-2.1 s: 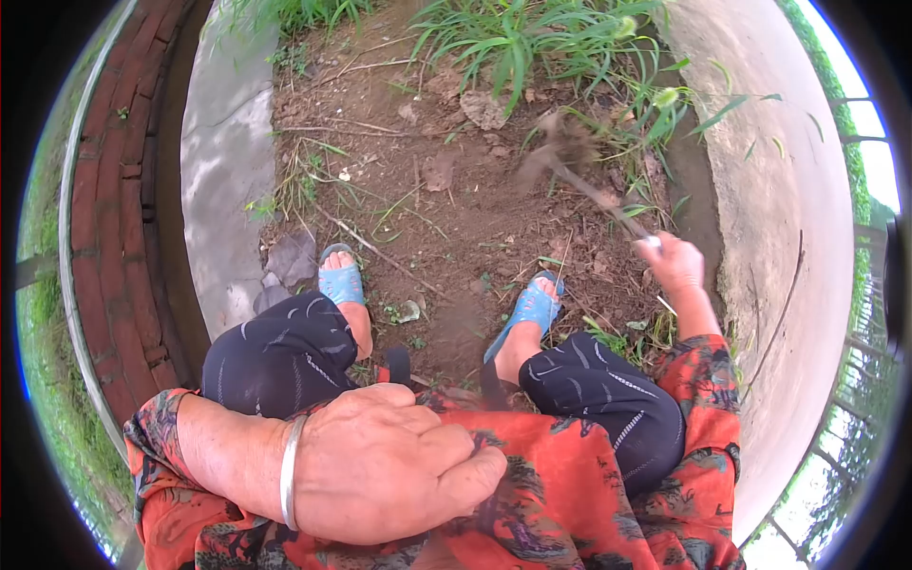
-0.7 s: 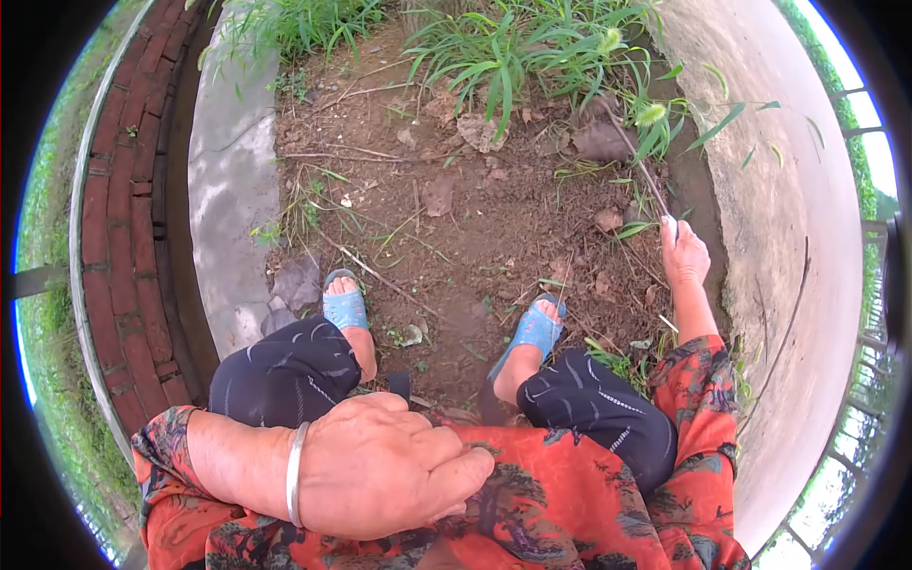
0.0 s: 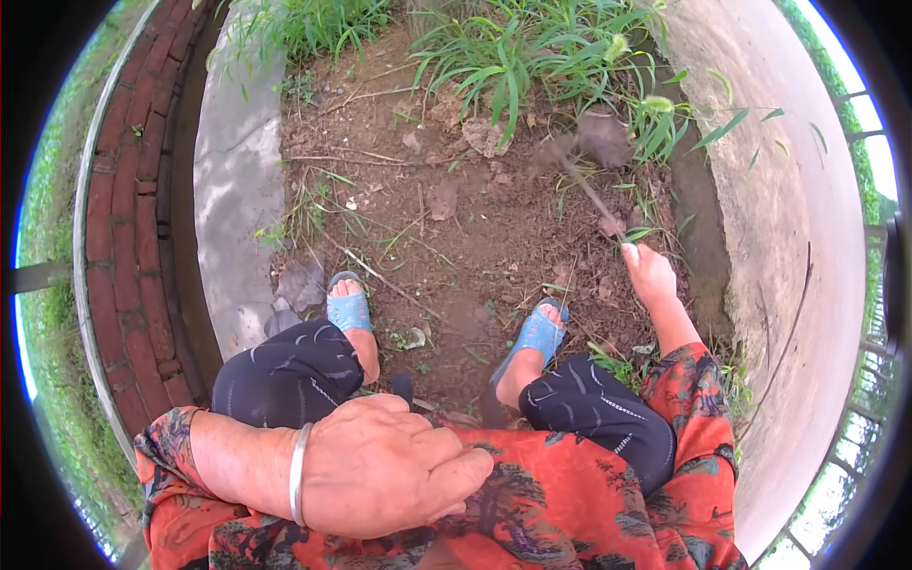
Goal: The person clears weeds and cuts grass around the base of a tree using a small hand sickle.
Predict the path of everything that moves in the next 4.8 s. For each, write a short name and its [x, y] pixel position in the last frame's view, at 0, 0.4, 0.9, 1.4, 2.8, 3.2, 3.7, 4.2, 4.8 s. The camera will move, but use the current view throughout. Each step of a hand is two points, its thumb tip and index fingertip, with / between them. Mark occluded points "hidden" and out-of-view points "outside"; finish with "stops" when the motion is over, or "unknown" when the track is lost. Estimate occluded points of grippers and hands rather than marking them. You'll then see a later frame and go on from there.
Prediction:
small metal hand sickle: [587, 190] [589, 196] [516, 196] [593, 200] [465, 319] [477, 185] [494, 158] [425, 179] [580, 193]
long pale twig: [382, 278] [382, 278] [382, 278] [382, 278] [382, 278] [360, 221] [356, 210] [356, 210] [551, 179]
reddish-brown dry leaf: [442, 199] [442, 199] [442, 199] [442, 199] [442, 199] [442, 199] [439, 111] stops
left hand: [448, 508]/[472, 468] [448, 509]/[471, 474] [451, 510]/[474, 475] [436, 513]/[462, 477] [423, 496]/[448, 471] [413, 495]/[435, 471] [403, 502]/[397, 482] [386, 489]/[396, 463] [374, 511]/[382, 487]
right hand: [630, 243]/[639, 254] [628, 246]/[640, 258] [566, 235]/[585, 246] [640, 256]/[653, 270] [518, 310]/[540, 294] [539, 221]/[567, 221] [551, 193]/[574, 196] [471, 212]/[485, 204] [626, 240]/[646, 237]

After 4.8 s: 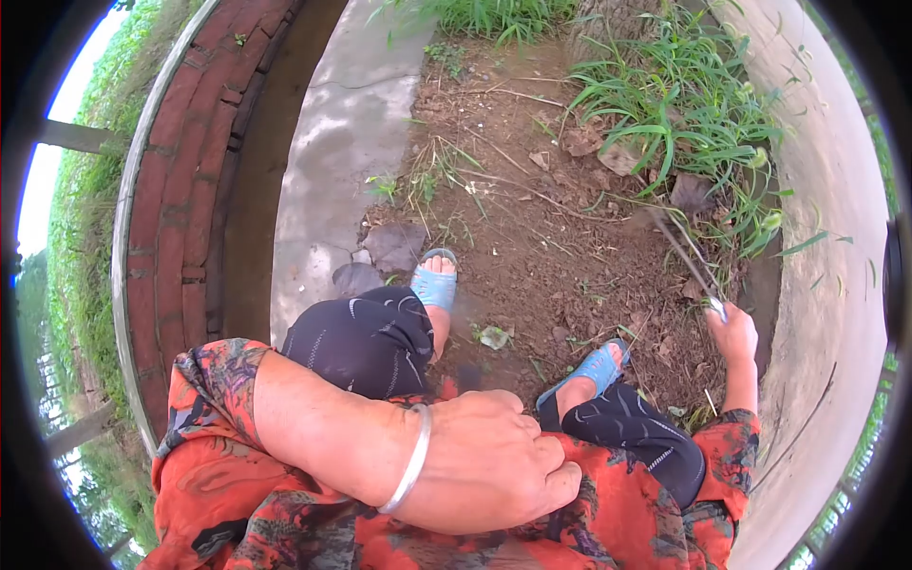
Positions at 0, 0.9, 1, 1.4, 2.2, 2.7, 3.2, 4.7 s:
small metal hand sickle: [687, 259] [640, 202] [675, 219] [732, 331] [604, 280] [541, 281] [570, 275] [637, 136]
long pale twig: [691, 245] [681, 264] [680, 265] [753, 310] [705, 292] stops
pale tan dry leaf: [621, 155] [620, 160] [647, 163] hidden hidden hidden hidden hidden
reddish-brown dry leaf: [581, 140] [581, 140] [611, 176] hidden hidden hidden hidden hidden
left hand: [520, 496]/[541, 472] [545, 482]/[572, 458] [544, 485]/[569, 461] [553, 501]/[571, 469] [618, 320]/[620, 323] [523, 324]/[510, 334] [541, 316]/[523, 316] [613, 139]/[605, 138]
right hand: [710, 312]/[724, 315] [659, 238]/[672, 240] [693, 258]/[704, 262] [715, 375]/[706, 380] [636, 486]/[657, 446] [700, 480]/[720, 457] [718, 474]/[716, 462] [557, 360]/[547, 365]

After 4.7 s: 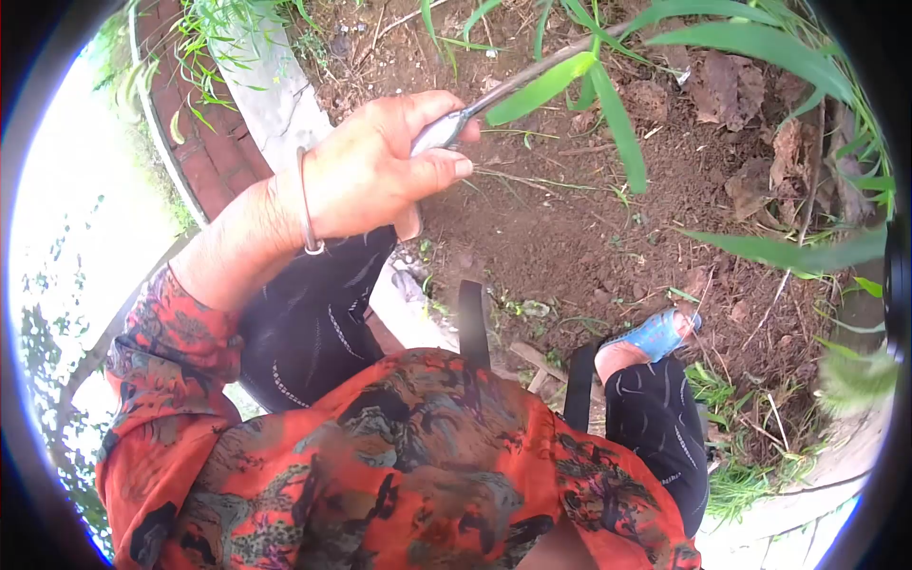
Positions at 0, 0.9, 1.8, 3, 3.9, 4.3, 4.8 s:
small metal hand sickle: [542, 67] [573, 75] hidden [743, 245] [763, 383] [773, 342] hidden
left hand: [463, 164]/[465, 140] [466, 129]/[472, 114] [479, 179]/[477, 166] [420, 210]/[454, 157] [221, 358]/[246, 274] [151, 373]/[155, 288] [438, 474]/[446, 411]
right hand: [603, 326]/[599, 323] [623, 325]/[622, 320] [720, 515]/[726, 463] [761, 228]/[750, 241] [752, 386]/[755, 368] [725, 359]/[716, 339] [687, 211]/[665, 204]

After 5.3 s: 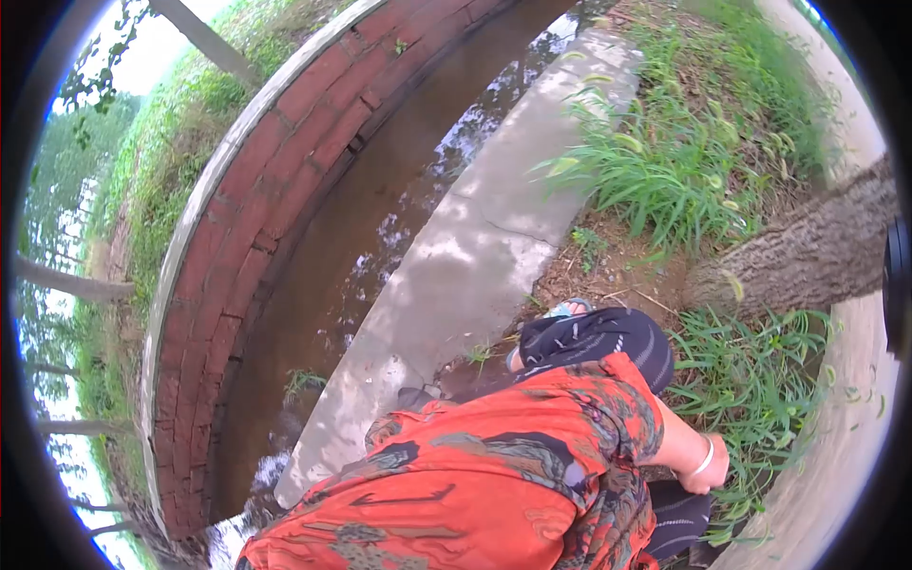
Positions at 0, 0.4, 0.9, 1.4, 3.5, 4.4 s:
left hand: [700, 492]/[700, 478] [698, 492]/[703, 477] [708, 491]/[716, 469] [665, 538]/[680, 528] [660, 558]/[669, 558] [652, 546]/[671, 555]
right hand: [629, 403]/[615, 408] [543, 345]/[535, 356] [491, 323]/[488, 338] [581, 370]/[570, 382] [657, 465]/[661, 463] outside

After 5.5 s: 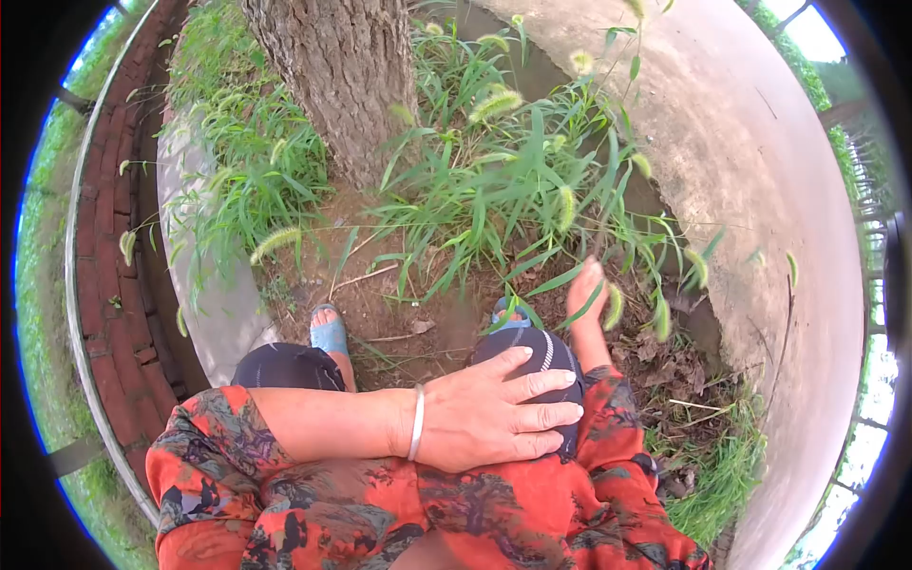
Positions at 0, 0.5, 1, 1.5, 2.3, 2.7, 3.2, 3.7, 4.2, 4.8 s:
small metal hand sickle: hidden [640, 165] [629, 176] [627, 181] [592, 218] [590, 213] [592, 217] [606, 244] [589, 235] [580, 243]
left hand: [514, 454]/[558, 438] [510, 452]/[549, 437] [503, 450]/[549, 433] [509, 446]/[548, 432] [502, 443]/[551, 430] [509, 443]/[549, 430] [512, 441]/[551, 427] [534, 467]/[561, 456] [549, 457]/[566, 445] [548, 455]/[568, 445]
right hand: [584, 263]/[583, 271] [604, 231]/[599, 237] [606, 226]/[603, 236] [594, 230]/[596, 235] [574, 260]/[573, 270] [577, 260]/[576, 271] [575, 264]/[577, 274] [579, 298]/[581, 304] [573, 282]/[572, 291] [569, 275]/[570, 283]

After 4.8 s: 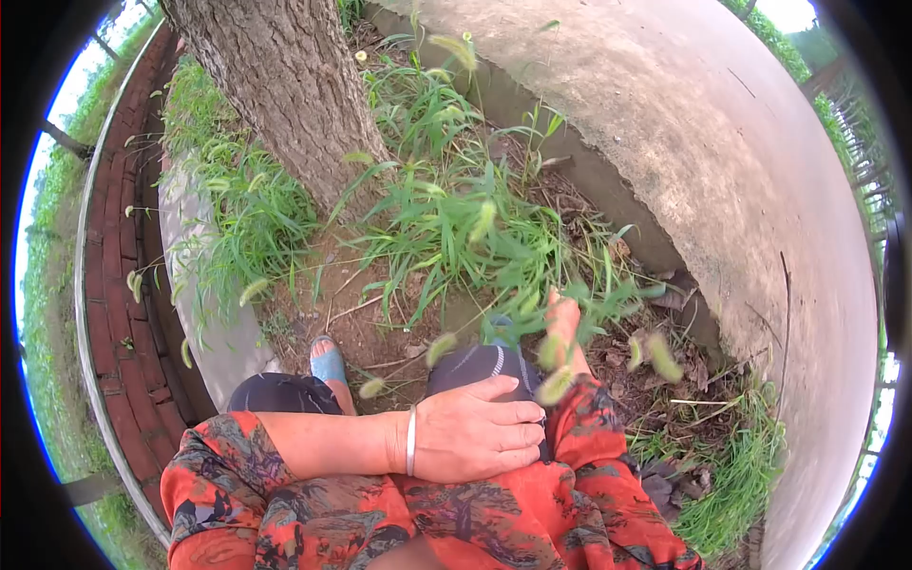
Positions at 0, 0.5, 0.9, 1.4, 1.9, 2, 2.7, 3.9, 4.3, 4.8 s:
small metal hand sickle: [560, 254] [567, 240] [583, 211] [570, 239] [570, 235] [577, 215] [571, 206] [569, 223] stops
left hand: [507, 459]/[527, 448] [506, 458]/[532, 447] [512, 460]/[535, 452] [328, 335]/[324, 329] [330, 354]/[330, 350] [329, 354]/[329, 351] [326, 349]/[327, 346] outside [403, 384]/[417, 368] [428, 388]/[434, 367]
right hand: [552, 287]/[555, 295] [555, 288]/[558, 293] [576, 261]/[572, 266] [563, 294]/[564, 288] [573, 272]/[573, 287] [572, 270]/[573, 284] [564, 254]/[558, 269] [571, 267]/[568, 281] [575, 261]/[578, 276] [567, 263]/[568, 278]

